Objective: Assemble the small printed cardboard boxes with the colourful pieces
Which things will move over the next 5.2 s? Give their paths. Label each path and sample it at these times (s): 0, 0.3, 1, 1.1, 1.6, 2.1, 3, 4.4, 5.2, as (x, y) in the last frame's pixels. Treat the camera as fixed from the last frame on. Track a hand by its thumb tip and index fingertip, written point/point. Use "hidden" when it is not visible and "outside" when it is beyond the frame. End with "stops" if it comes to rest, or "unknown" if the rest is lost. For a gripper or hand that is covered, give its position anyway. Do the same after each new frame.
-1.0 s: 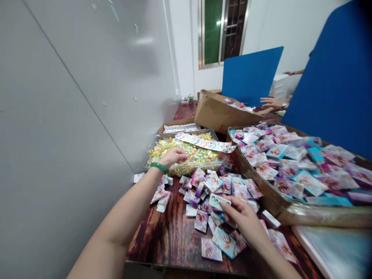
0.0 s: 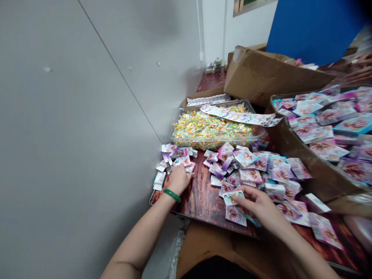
nail sticker strip: (233, 198) (236, 200) (226, 197) (226, 199) (239, 193) (233, 193) hidden hidden hidden
small colourful wrapped piece: hidden hidden (225, 199) (225, 201) (241, 191) (234, 195) hidden hidden hidden
small pink printed box: hidden hidden (220, 181) (217, 182) (223, 198) (225, 193) (225, 188) (222, 189) (219, 192)
right hand: (231, 197)/(232, 197) (232, 198)/(233, 199) (225, 197)/(223, 195) (228, 200)/(227, 197) (244, 192)/(237, 188) (236, 194)/(232, 191) (235, 196)/(224, 196) (228, 190)/(224, 188) (223, 201)/(212, 190)

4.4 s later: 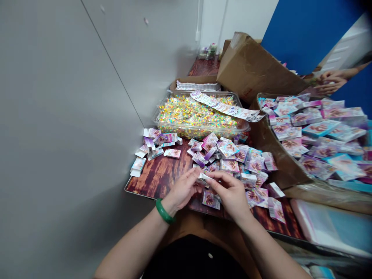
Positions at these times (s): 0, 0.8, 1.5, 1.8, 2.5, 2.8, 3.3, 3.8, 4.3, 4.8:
nail sticker strip: hidden hidden (220, 101) (217, 102) (201, 151) (209, 168) (206, 162) (205, 171) (205, 184) (207, 186)
left hand: (201, 169)/(204, 175) (198, 162)/(203, 172) (198, 164)/(196, 169) (193, 161)/(193, 167) (209, 161)/(211, 155) (206, 177)/(217, 171) (203, 173)/(203, 176) (207, 174)/(203, 176) (190, 122)/(191, 124) (204, 112)/(202, 112)
right hand: (209, 179)/(206, 177) (203, 189)/(194, 179) (242, 114)/(245, 109) (237, 116)/(242, 110) (219, 180)/(216, 158) (209, 173)/(205, 163) (212, 170)/(211, 154) (209, 176)/(204, 163) (204, 185)/(203, 192) (207, 184)/(208, 191)

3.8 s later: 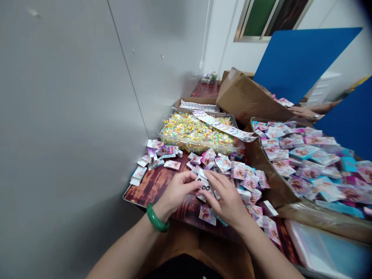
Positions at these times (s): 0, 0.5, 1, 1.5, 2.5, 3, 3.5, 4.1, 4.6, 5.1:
nail sticker strip: (204, 183) (203, 197) (205, 199) (215, 185) (212, 199) (209, 184) (207, 182) hidden hidden hidden
small green and yellow wrapped piece: hidden hidden hidden (213, 185) (208, 200) (208, 185) (207, 184) hidden hidden hidden
small pink printed box: (173, 164) (173, 164) (173, 164) (175, 164) (181, 163) (199, 188) (202, 186) (200, 186) (198, 183) (202, 188)
left hand: (205, 186)/(202, 187) (192, 138)/(193, 139) (205, 130)/(203, 130) (215, 179)/(213, 182) (184, 168)/(187, 165) (194, 180)/(198, 180) (198, 179)/(200, 179) (196, 181)/(196, 181) (194, 180)/(195, 179) (199, 187)/(200, 185)
right hand: (208, 188)/(203, 175) (202, 198)/(201, 205) (205, 197)/(205, 204) (215, 184)/(213, 185) (214, 197)/(213, 198) (217, 190)/(212, 184) (215, 186)/(209, 183) (206, 186)/(200, 187) (206, 185)/(203, 182) (205, 187)/(203, 187)

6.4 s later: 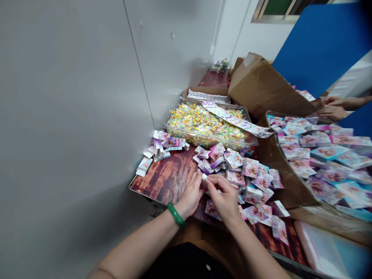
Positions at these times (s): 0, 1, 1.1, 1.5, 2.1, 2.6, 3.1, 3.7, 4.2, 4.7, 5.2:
small pink printed box: (205, 179) (202, 177) (203, 174) (210, 162) hidden hidden hidden hidden hidden hidden hidden
nail sticker strip: hidden hidden hidden hidden (223, 112) (212, 154) (220, 175) (221, 186) (224, 193) (214, 189) (225, 174)
left hand: (202, 172)/(205, 172) (199, 169)/(202, 169) (199, 167)/(203, 168) (199, 163)/(199, 162) (194, 161)/(193, 164) (217, 141)/(219, 140) (217, 186)/(213, 173) (223, 187)/(218, 179) (208, 145)/(207, 149) (207, 126)/(205, 124) (222, 166)/(219, 164)
right hand: (209, 181)/(206, 183) (206, 185)/(202, 174) (208, 185)/(205, 173) (218, 156)/(217, 154) (236, 124)/(243, 121) (214, 169)/(223, 154) (229, 173)/(228, 180) (231, 182)/(223, 177) (221, 197)/(215, 199) (217, 191)/(211, 190) (224, 173)/(220, 174)

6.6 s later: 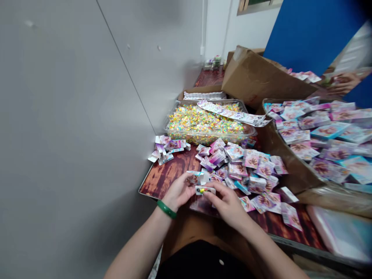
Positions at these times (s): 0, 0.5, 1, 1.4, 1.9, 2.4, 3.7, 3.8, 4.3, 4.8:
nail sticker strip: (205, 190) (213, 180) (213, 182) hidden hidden hidden hidden hidden hidden hidden
small yellow wrapped piece: (202, 191) (210, 180) (212, 183) hidden hidden hidden hidden hidden hidden hidden
small blue printed box: (195, 178) (203, 180) (205, 181) (208, 178) (211, 174) (208, 174) (204, 174) (204, 174) (202, 168) (199, 153)
left hand: (194, 174)/(195, 173) (199, 173)/(202, 173) (203, 173)/(205, 175) (205, 175)/(205, 175) (206, 174)/(207, 172) (206, 175)/(207, 173) (203, 169)/(204, 171) (202, 169)/(203, 171) (198, 163)/(201, 165) (198, 148)/(200, 150)
right hand: (207, 191)/(203, 190) (217, 182)/(213, 176) (213, 181)/(214, 181) (216, 180)/(210, 178) (215, 175)/(212, 169) (212, 176)/(208, 169) (210, 177)/(205, 178) (210, 179)/(203, 176) (206, 170)/(203, 166) (205, 156)/(202, 156)

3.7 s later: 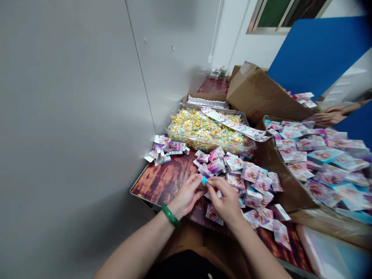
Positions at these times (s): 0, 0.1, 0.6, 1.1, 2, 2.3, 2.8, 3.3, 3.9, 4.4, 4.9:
small blue printed box: (203, 182) (204, 182) (203, 176) (203, 161) (206, 151) (204, 154) (203, 161) (204, 161) (225, 154) (229, 147) hidden
nail sticker strip: hidden hidden hidden hidden hidden hidden hidden hidden (229, 117) (223, 116) (227, 138)
left hand: (203, 177)/(203, 179) (203, 177)/(203, 179) (200, 170)/(202, 172) (202, 154)/(203, 157) (204, 137)/(208, 146) (201, 138)/(204, 148) (209, 170)/(207, 157) (205, 171)/(209, 161) (228, 162)/(227, 153) (224, 145)/(222, 143) (234, 129)/(234, 129)
right hand: (210, 186)/(205, 186) (209, 188)/(203, 184) (207, 179)/(204, 174) (208, 164)/(204, 164) (213, 158)/(210, 159) (209, 164)/(204, 159) (212, 157)/(211, 161) (210, 164)/(205, 157) (253, 130)/(251, 132) (238, 132)/(244, 128) (233, 142)/(242, 132)

